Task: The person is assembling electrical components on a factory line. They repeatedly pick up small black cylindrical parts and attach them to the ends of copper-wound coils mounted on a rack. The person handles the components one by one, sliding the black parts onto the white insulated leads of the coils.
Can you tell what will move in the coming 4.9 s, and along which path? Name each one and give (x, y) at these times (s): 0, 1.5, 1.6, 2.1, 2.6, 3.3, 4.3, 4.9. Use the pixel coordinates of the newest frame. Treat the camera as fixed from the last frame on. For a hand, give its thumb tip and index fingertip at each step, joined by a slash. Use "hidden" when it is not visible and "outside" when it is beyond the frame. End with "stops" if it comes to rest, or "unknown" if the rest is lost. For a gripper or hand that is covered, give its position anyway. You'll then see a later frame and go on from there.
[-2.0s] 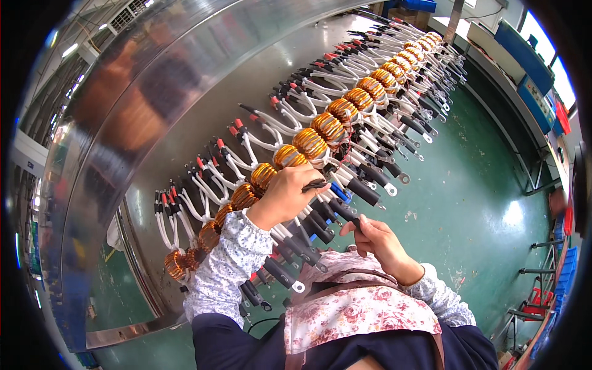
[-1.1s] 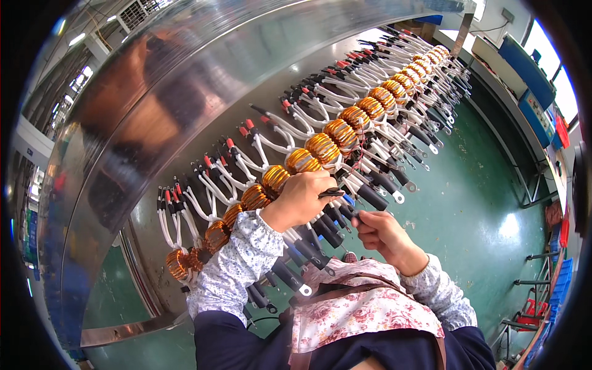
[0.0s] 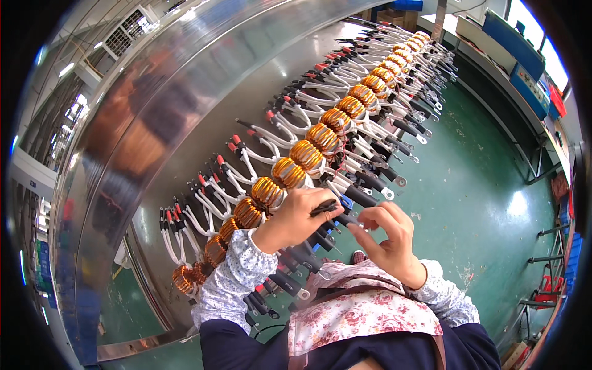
bunch of black sleeves: (324, 207) (327, 193) (329, 195) stops
black sleeve: hidden (367, 219) (367, 219) (371, 212) (372, 211) (374, 212) (359, 195) (353, 192)
left hand: (342, 212)/(334, 205) (335, 198)/(341, 188) (334, 199)/(341, 189) (328, 204)/(348, 185) (332, 203)/(347, 185) (332, 203)/(346, 185) (325, 204)/(345, 188) (327, 203)/(344, 181)
right hand: (355, 227)/(361, 220) (370, 219)/(366, 232) (367, 222)/(364, 233) (381, 207)/(368, 224) (379, 207)/(370, 225) (380, 208)/(366, 225) (361, 198)/(355, 214) (360, 190)/(357, 209)

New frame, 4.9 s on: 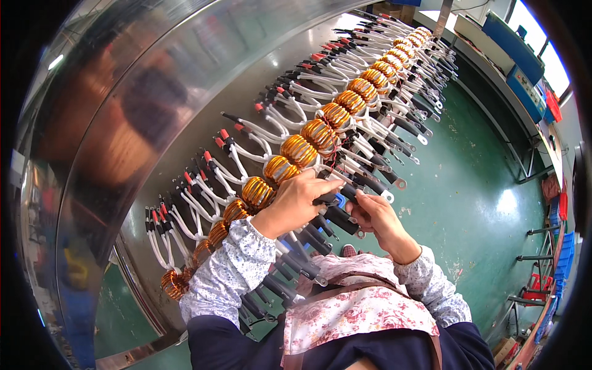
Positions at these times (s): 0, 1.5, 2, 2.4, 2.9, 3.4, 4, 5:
bunch of black sleeves: (326, 199) (350, 206) (331, 182) (329, 182) (332, 178) (333, 178) (335, 184) (333, 174)
black sleeve: hidden (369, 204) (401, 196) (371, 203) (355, 193) (352, 193) (351, 195) hidden
left hand: (322, 204)/(341, 182) (370, 214)/(371, 204) (345, 187)/(351, 174) (332, 185)/(335, 176) (340, 182)/(339, 173) (341, 184)/(339, 175) (349, 190)/(348, 180) (343, 184)/(339, 168)
right hand: (358, 192)/(354, 211) (375, 208)/(383, 201) (412, 181)/(400, 186) (373, 211)/(375, 204) (357, 204)/(358, 192) (356, 199)/(358, 188) (364, 200)/(367, 185) (388, 189)/(378, 203)

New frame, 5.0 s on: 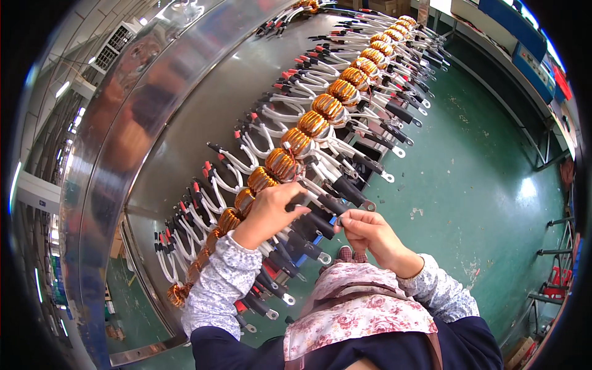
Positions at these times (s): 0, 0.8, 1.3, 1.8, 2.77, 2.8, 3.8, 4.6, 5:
bunch of black sleeves: (297, 201) (306, 205) (307, 205) (308, 204) (307, 197) (307, 198) (304, 199) (312, 215) (312, 208)
black sleeve: (340, 222) (345, 219) (339, 210) (329, 201) (328, 201) (327, 201) (322, 202) hidden hidden
left hand: (308, 209)/(303, 194) (311, 210)/(307, 197) (313, 209)/(307, 196) (309, 209)/(307, 196) (310, 202)/(306, 192) (310, 202)/(307, 193) (310, 202)/(310, 191) (327, 221)/(332, 210) (320, 210)/(326, 216)
right hand: (347, 215)/(336, 230) (346, 216)/(338, 235) (348, 211)/(341, 231) (327, 201)/(323, 220) (331, 202)/(326, 222) (331, 203)/(327, 222) (332, 202)/(333, 219) (334, 214)/(335, 206) (329, 216)/(338, 209)

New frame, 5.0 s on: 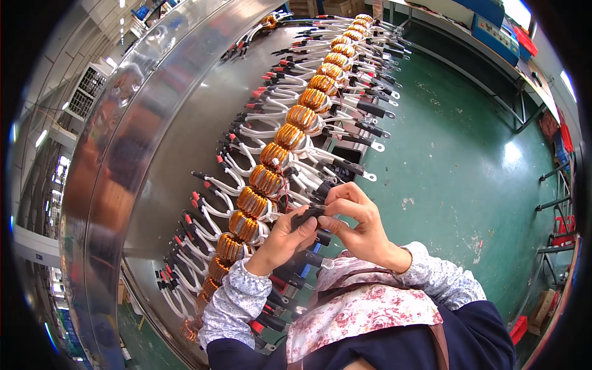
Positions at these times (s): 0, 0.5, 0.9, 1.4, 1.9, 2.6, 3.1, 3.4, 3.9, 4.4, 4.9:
bunch of black sleeves: (304, 218) (288, 201) (295, 203) (295, 203) (295, 202) (296, 203) (300, 202) (302, 202) (294, 202) (304, 211) (312, 192)
black sleeve: (317, 211) (341, 216) (344, 211) (339, 213) (323, 203) (317, 207) (315, 206) (323, 210) (318, 206) hidden hidden
black sleeve: hidden hidden hidden hidden hidden hidden hidden hidden hidden (322, 205) (353, 180)
left hand: (313, 218)/(320, 223) (294, 205)/(297, 192) (301, 205)/(300, 196) (302, 205)/(299, 196) (302, 203)/(300, 195) (304, 204)/(301, 196) (307, 203)/(305, 197) (306, 204)/(304, 196) (303, 204)/(300, 195) (317, 212)/(320, 215) (331, 189)/(337, 196)
right hand: (322, 222)/(330, 213) (345, 211)/(340, 225) (344, 216)/(344, 212) (341, 221)/(337, 209) (321, 206)/(333, 207) (321, 208)/(329, 206) (322, 197)/(321, 213) (330, 198)/(334, 216) (328, 202)/(325, 214) (326, 210)/(318, 187) (362, 174)/(344, 174)

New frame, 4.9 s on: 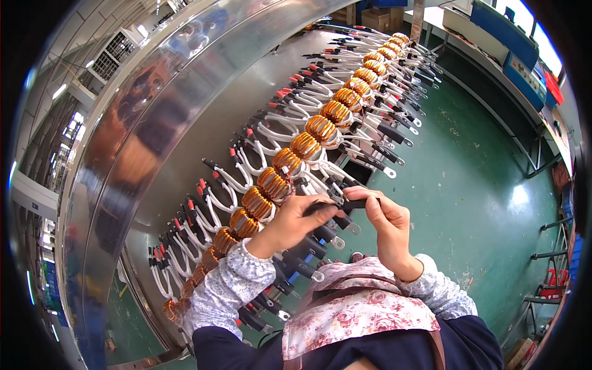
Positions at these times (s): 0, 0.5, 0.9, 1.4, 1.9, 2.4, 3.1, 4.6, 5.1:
bunch of black sleeves: (317, 207) (283, 166) (274, 131) (278, 133) (279, 135) (285, 137) (282, 131) (272, 145) (267, 148)
black sleeve: (359, 203) (362, 199) (351, 187) (349, 185) (351, 190) (341, 189) (339, 191) (328, 213) (339, 215)
left hand: (336, 208)/(340, 215) (296, 164)/(300, 179) (280, 129)/(284, 141) (284, 131)/(288, 141) (287, 131)/(291, 142) (292, 135)/(296, 147) (292, 131)/(294, 144) (282, 131)/(292, 144) (275, 130)/(286, 142)
right hand: (369, 200)/(352, 195) (370, 197)/(358, 203) (350, 209)/(350, 201) (357, 205)/(352, 194) (350, 205)/(347, 192) (343, 198)/(343, 183) (345, 197)/(346, 183) (328, 219)/(325, 235) (345, 206)/(343, 224)

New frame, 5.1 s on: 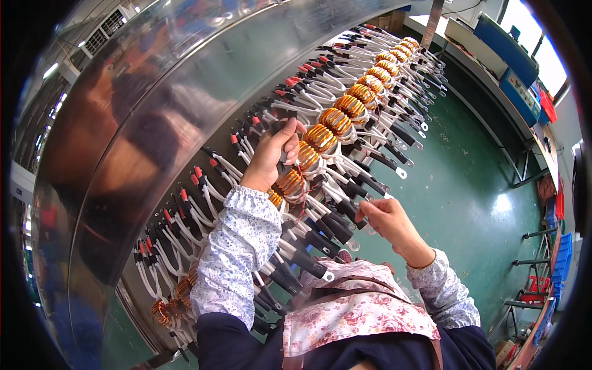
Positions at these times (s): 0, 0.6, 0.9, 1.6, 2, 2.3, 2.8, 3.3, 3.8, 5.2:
bunch of black sleeves: (281, 137) (284, 138) (284, 139) (363, 187) (311, 140) (297, 134) (290, 132) (290, 127) (294, 127) (376, 169)
black sleeve: (353, 213) (348, 211) (341, 207) hidden hidden hidden hidden hidden hidden hidden
black sleeve: hidden hidden hidden (397, 178) (377, 218) (371, 220) (364, 215) (353, 202) (355, 188) hidden
left hand: (293, 118)/(303, 132) (294, 119)/(304, 135) (296, 121)/(307, 135) (381, 190)/(381, 187) (331, 137)/(329, 128) (309, 120)/(311, 117) (295, 106)/(304, 108) (300, 106)/(307, 107) (304, 107)/(310, 108) (391, 174)/(389, 176)
right hand: (361, 204)/(356, 222) (355, 204)/(351, 221) (347, 199)/(346, 215) (402, 179)/(390, 171) (383, 210)/(368, 226) (376, 213)/(368, 227) (369, 213)/(360, 225) (363, 202)/(354, 211) (363, 187)/(360, 203) (421, 153)/(422, 157)

